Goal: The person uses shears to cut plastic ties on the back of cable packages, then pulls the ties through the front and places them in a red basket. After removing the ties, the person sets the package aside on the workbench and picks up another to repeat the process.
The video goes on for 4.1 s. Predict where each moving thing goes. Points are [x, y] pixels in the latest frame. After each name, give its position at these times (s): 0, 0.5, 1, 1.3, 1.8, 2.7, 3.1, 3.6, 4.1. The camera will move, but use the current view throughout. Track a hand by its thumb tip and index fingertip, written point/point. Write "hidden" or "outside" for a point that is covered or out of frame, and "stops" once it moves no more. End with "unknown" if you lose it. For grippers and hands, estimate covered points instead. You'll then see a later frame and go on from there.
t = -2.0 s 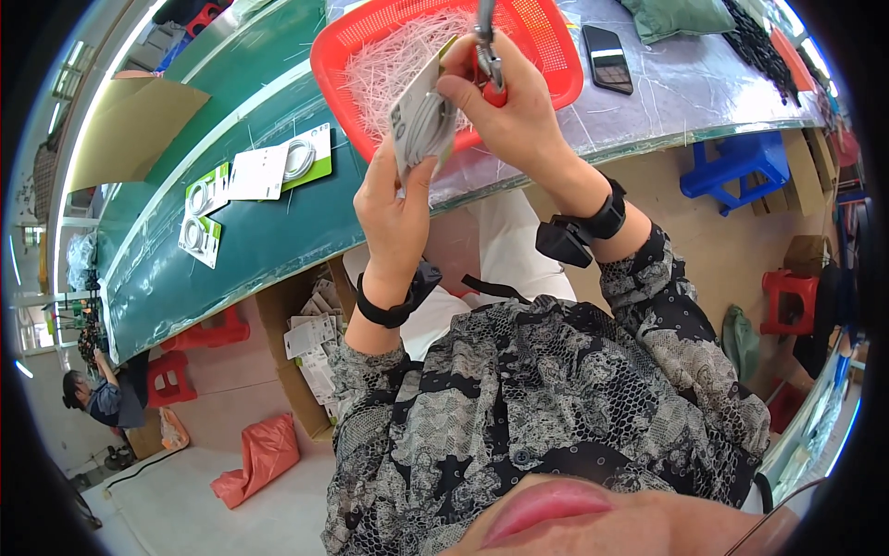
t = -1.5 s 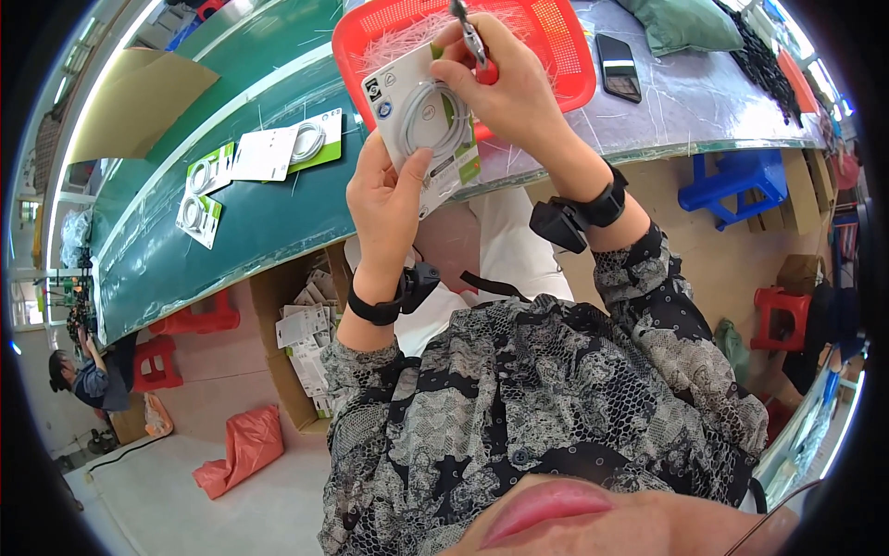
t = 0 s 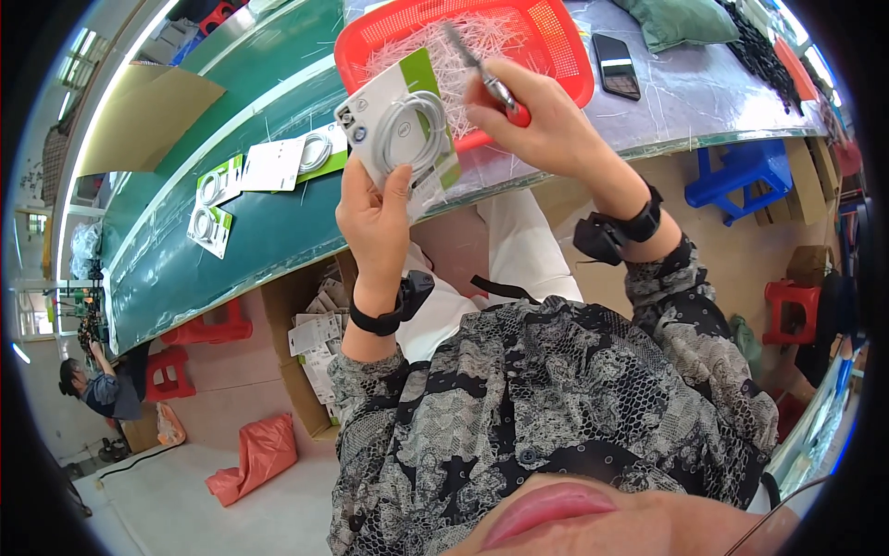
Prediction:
red-handled metal shears: [495, 88] [379, 254] [508, 36] [548, 84] [558, 115] [437, 67] [436, 77] stops
green and white cable package: [401, 131] [366, 235] hidden hidden hidden hidden hidden hidden hidden
green and white cable package: [272, 165] [272, 165] [272, 165] [272, 165] [276, 161] [378, 189] [417, 206] [543, 235] [552, 205]
left hand: [404, 169]/[378, 140] [391, 269]/[370, 248] [303, 345]/[280, 335] [264, 237]/[259, 228] [258, 178]/[259, 179] [331, 218]/[354, 191] [357, 245]/[367, 213] [452, 235]/[458, 203] [448, 230]/[464, 204]
right hand: [474, 126]/[474, 102] [385, 211]/[384, 198] [509, 41]/[501, 20] [534, 90]/[527, 58] [544, 116]/[533, 86] [435, 92]/[452, 43] [475, 176]/[472, 117] [570, 259]/[583, 198] [506, 255]/[506, 218]

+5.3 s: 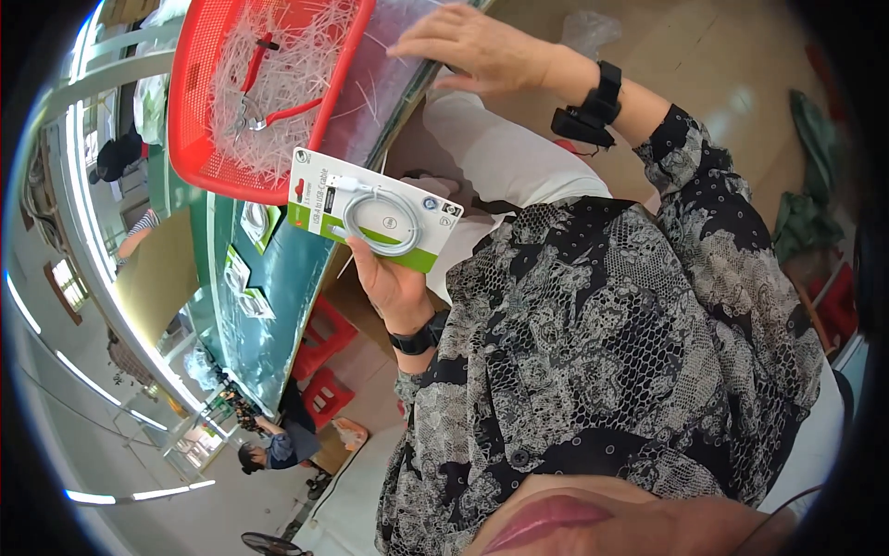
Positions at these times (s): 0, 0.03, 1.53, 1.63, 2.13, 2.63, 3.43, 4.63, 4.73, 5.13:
green and white cable package: [372, 211] [372, 214] [311, 275] [309, 279] [315, 273] [306, 261] [291, 241] [353, 205] [351, 200] [384, 214]
white plastic zip tie: hidden hidden [345, 279] [346, 281] [349, 274] [352, 269] hidden [304, 239] [297, 239] [292, 249]
left hand: [351, 244]/[359, 196] [351, 244]/[359, 198] [340, 245]/[329, 232] stops
right hand: [450, 70]/[414, 57] [450, 68]/[405, 53] [355, 260]/[348, 260] [354, 262]/[348, 262] [358, 255]/[352, 254] [362, 249]/[355, 249] [359, 223]/[345, 212] [373, 218]/[362, 214] [377, 213]/[364, 207] [389, 215]/[374, 201]

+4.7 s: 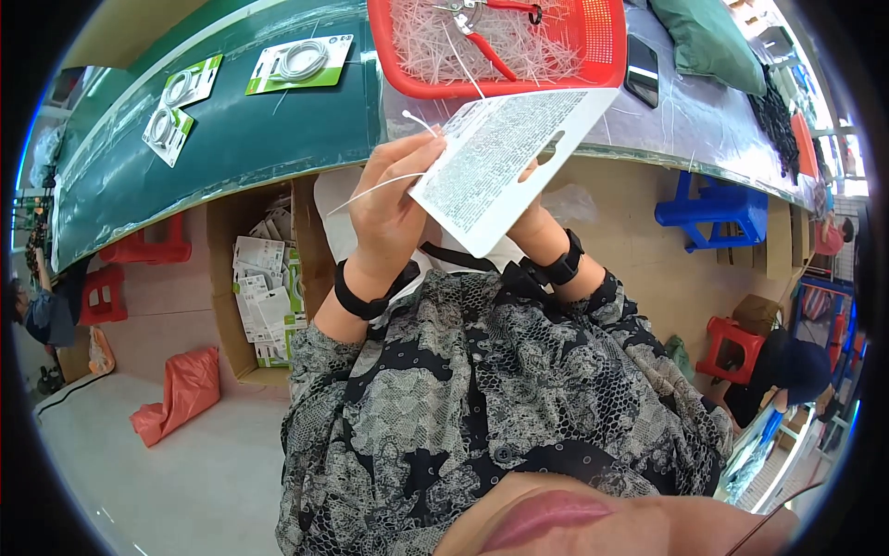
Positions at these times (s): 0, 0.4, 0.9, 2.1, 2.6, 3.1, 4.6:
green and white cable package: [503, 158] [531, 195] [552, 236] [409, 78] [405, 87] [407, 84] [412, 88]
white plastic zip tie: [421, 122] [437, 125] hidden [469, 148] [459, 156] [453, 153] hidden
left hand: [440, 172]/[442, 143] [448, 174]/[452, 142] [461, 192]/[471, 166] [425, 154]/[415, 122] [422, 153]/[415, 121] stops
right hand: [455, 181]/[457, 167] [465, 193]/[472, 173] [479, 206]/[485, 184] [485, 165]/[494, 140] [475, 154]/[469, 137] [469, 157]/[464, 139] unknown

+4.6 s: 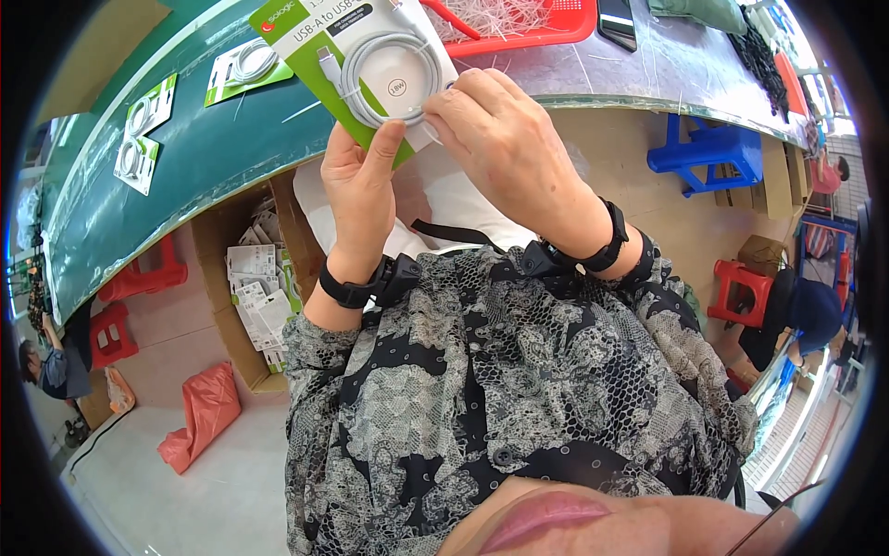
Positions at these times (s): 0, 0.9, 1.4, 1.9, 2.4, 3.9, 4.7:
red-handled metal shears: [442, 13] [442, 13] [442, 13] [442, 13] [442, 13] outside [493, 22]
green and white cable package: [368, 64] [393, 72] [398, 83] [391, 78] [382, 65] [299, 161] [301, 70]
white plastic zip tie: hidden [418, 126] [426, 141] [419, 136] hidden [420, 191] hidden
left hand: [393, 126]/[382, 93] [408, 138]/[392, 112] [390, 139]/[388, 102] [393, 134]/[380, 93] [363, 107]/[366, 78] [312, 154]/[372, 120] [312, 40]/[349, 3]

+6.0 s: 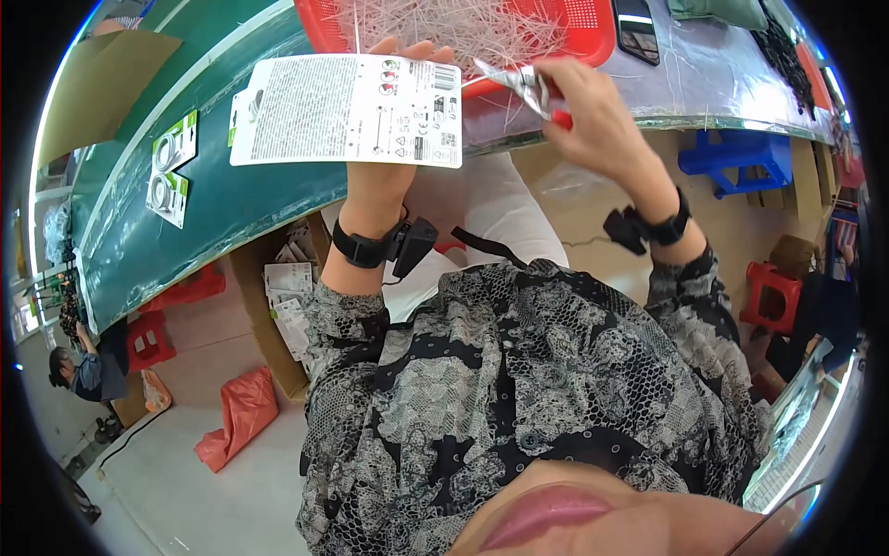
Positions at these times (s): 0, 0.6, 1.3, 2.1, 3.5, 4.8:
red-handled metal shears: [531, 89] [492, 111] [470, 78] [466, 97] [522, 47] [489, 41]
green and white cable package: [350, 111] [370, 105] [383, 98] [376, 76] [420, 30] [336, 42]
left hand: [370, 85]/[397, 42] [370, 78]/[408, 35] [398, 75]/[422, 37] [407, 59]/[415, 34] [410, 70]/[394, 28] [397, 78]/[350, 42]
right hand: [548, 106]/[535, 66] [516, 135]/[502, 92] [493, 105]/[486, 67] [504, 117]/[477, 71] [513, 67]/[509, 52] [535, 49]/[504, 2]

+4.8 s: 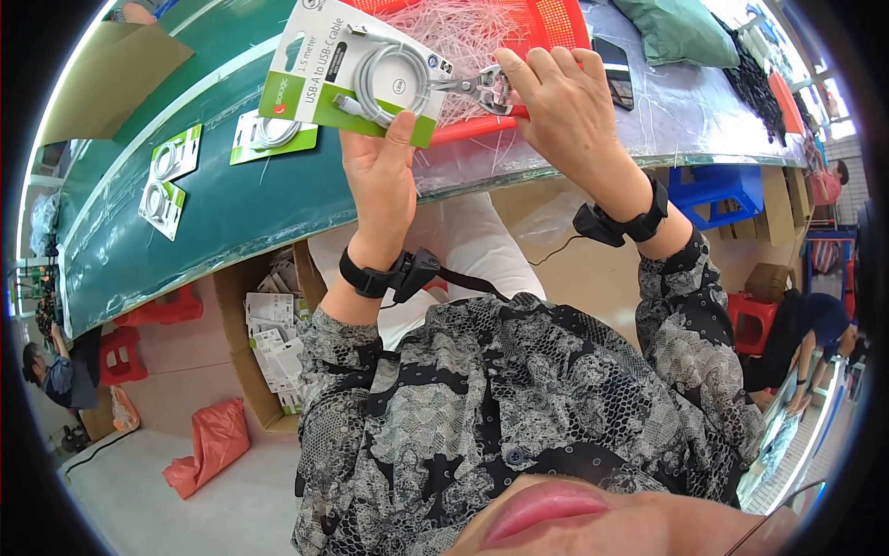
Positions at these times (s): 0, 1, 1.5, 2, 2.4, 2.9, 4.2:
red-handled metal shears: [490, 89] [522, 33] [563, 39] [588, 123] [541, 130] [440, 90] [409, 127]
green and white cable package: [357, 75] [221, 197] hidden hidden hidden hidden hidden
green and white cable package: [274, 135] [274, 135] [274, 135] [281, 121] [247, 117] [327, 107] [379, 113]
left hand: [407, 115]/[368, 78] [265, 237]/[242, 216] [222, 313]/[201, 300] [275, 153]/[272, 136] [268, 160]/[247, 151] [328, 175]/[328, 142] [375, 180]/[388, 153]
right hand: [526, 97]/[504, 54] [489, 34]/[500, 16] [585, 46]/[525, 45] [606, 130]/[547, 119] [549, 154]/[502, 131] [479, 100]/[441, 36] [455, 112]/[424, 77]

